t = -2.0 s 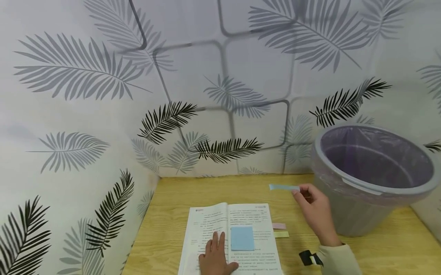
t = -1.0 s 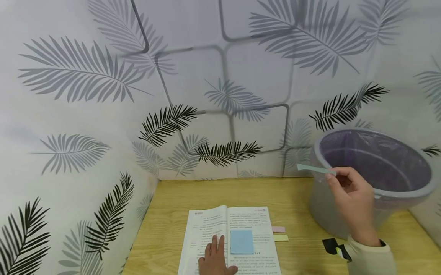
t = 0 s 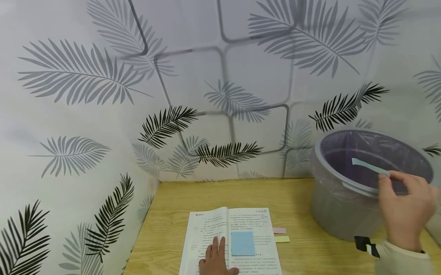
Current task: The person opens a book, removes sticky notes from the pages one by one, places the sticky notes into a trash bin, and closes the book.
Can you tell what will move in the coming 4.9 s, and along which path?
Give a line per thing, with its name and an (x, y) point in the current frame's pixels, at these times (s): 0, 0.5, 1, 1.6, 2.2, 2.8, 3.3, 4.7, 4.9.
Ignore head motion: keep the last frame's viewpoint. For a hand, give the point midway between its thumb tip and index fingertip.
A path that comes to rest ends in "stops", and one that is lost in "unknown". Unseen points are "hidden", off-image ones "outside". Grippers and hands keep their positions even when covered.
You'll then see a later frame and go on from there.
right hand: (377, 170) (381, 173) (381, 177) (381, 178) (381, 179) (379, 179) (378, 177) (284, 203) (278, 205)

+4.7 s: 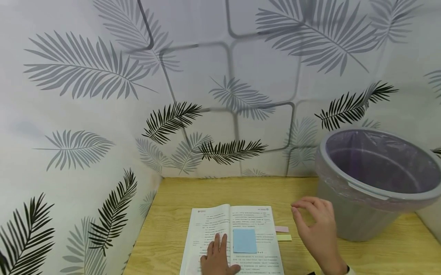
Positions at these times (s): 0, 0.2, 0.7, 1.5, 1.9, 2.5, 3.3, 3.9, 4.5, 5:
right hand: (288, 202) (281, 204) (271, 210) (258, 220) (255, 225) (247, 228) (245, 231) (244, 231) (245, 233) (252, 225)

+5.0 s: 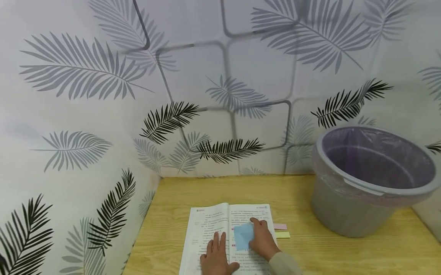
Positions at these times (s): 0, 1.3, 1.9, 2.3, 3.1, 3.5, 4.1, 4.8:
blue square sticky note: (244, 236) (251, 227) (256, 218) (273, 202) (323, 178) (359, 167) (366, 171) (368, 173)
right hand: (250, 223) (258, 221) (260, 211) (276, 198) (325, 175) (365, 168) (375, 173) (377, 175)

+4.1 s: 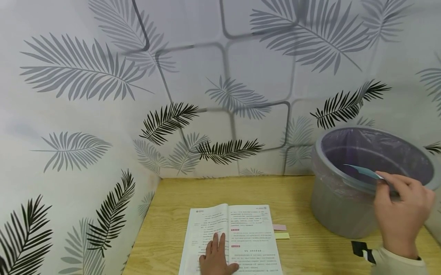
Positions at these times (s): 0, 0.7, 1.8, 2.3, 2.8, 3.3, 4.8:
blue square sticky note: (365, 172) (367, 174) (369, 180) hidden hidden hidden hidden
right hand: (373, 173) (376, 175) (377, 177) (375, 176) (375, 185) (312, 205) (269, 218)

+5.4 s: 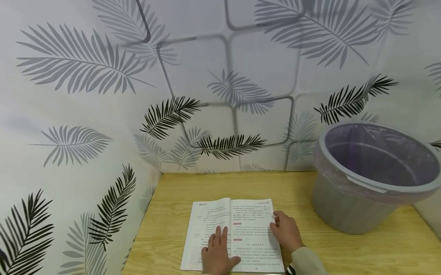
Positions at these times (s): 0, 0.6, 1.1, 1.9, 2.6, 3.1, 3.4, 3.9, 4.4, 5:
left hand: (233, 234) (234, 234) (234, 234) (237, 229) (233, 231) (221, 229) (223, 231) (226, 235) stops
right hand: (270, 211) (261, 216) (257, 230) (251, 233) (241, 239) (238, 246) (235, 248) (235, 251) (237, 253) (234, 258)

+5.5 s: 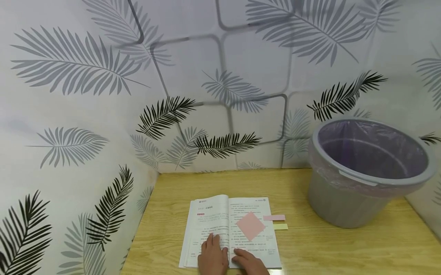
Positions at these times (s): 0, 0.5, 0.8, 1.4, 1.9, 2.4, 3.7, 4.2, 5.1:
right hand: (231, 256) (231, 256) (231, 258) (231, 258) (233, 255) (236, 250) (244, 243) (243, 242) (247, 222)

